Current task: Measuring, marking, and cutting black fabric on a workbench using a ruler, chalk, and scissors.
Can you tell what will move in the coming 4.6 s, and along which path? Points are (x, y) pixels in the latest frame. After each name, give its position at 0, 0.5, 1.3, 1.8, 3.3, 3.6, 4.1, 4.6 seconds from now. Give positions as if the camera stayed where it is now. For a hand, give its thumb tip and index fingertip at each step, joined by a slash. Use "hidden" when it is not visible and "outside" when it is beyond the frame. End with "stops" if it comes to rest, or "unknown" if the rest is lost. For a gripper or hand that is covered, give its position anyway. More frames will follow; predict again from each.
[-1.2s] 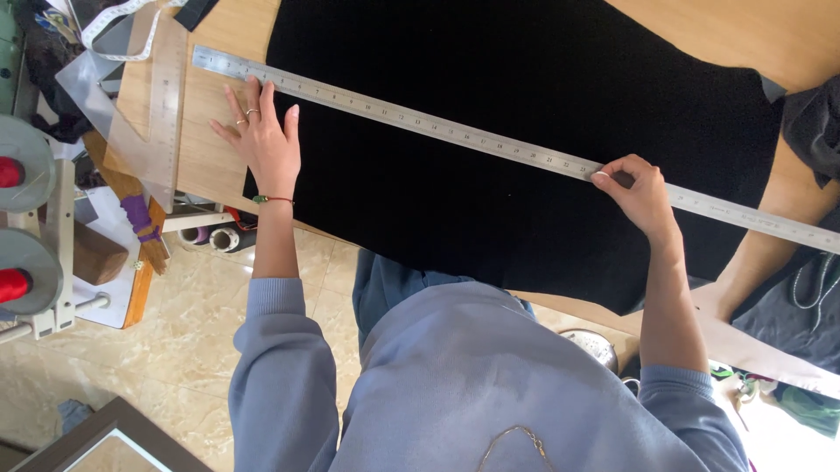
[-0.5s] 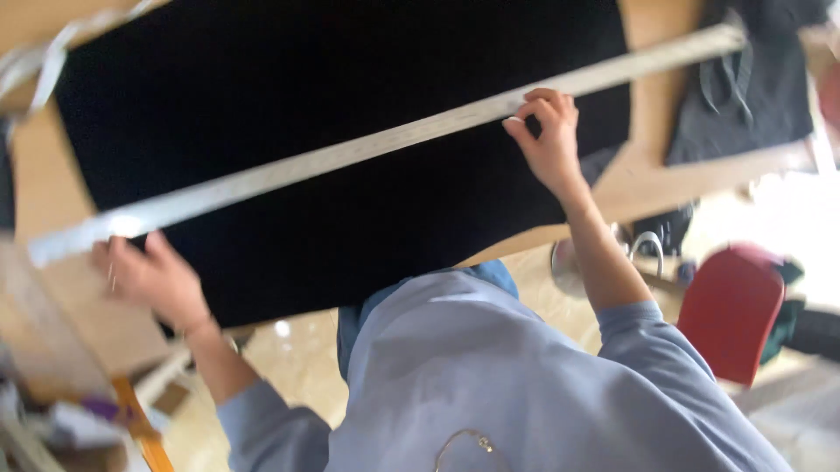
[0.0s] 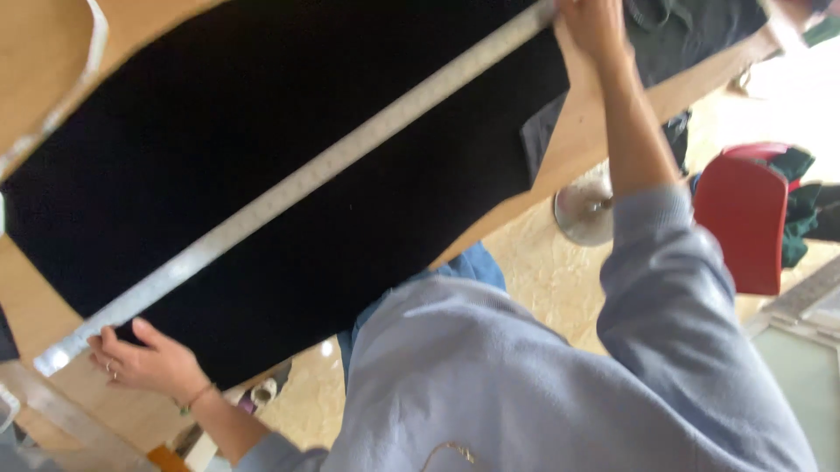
long steel ruler: (335, 160) (346, 164) (356, 170) (353, 171) (308, 198) stops
dark grey drawstring garment: (689, 33) (689, 33) (688, 16) outside (616, 100) stops
left hand: (133, 324)/(110, 328) (134, 329)/(113, 335) (130, 333)/(109, 334) (126, 336)/(105, 337) (126, 337)/(100, 341) (123, 337)/(99, 342) (128, 336)/(96, 335) (117, 332)/(98, 331)
right hand: (561, 4)/outside outside (610, 27)/(607, 34) outside (546, 48)/(547, 55) (546, 53)/(547, 59) (548, 53)/(547, 59) (546, 51)/(549, 51)

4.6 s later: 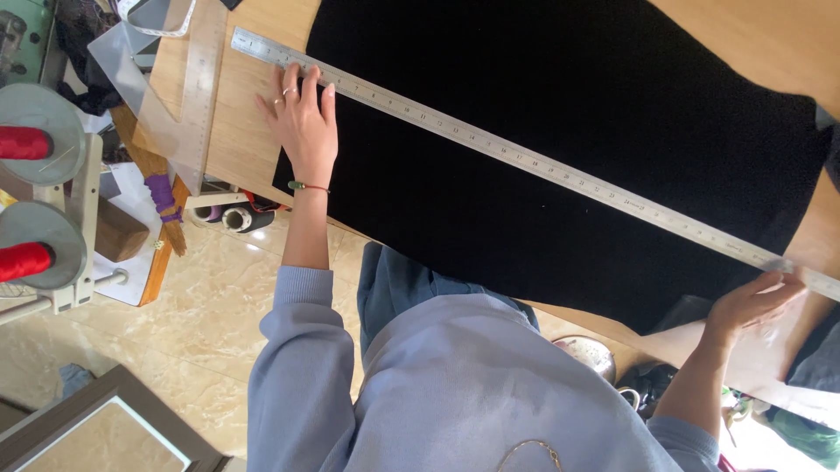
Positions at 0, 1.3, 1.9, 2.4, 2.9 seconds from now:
long steel ruler: (547, 168) (532, 158) (528, 160) (557, 171) (566, 179)
small tailor's chalk: hidden (314, 46) (467, 112) (515, 142) (592, 170)
left hand: (329, 84)/(318, 66) (386, 93)/(322, 62) (418, 124)/(403, 103) (514, 204)/(504, 149) (625, 248)/(620, 205)
right hand: (790, 278)/(781, 278) (322, 44)/(317, 49) (468, 109)/(473, 114) (519, 134)/(518, 138) (595, 167)/(593, 166)

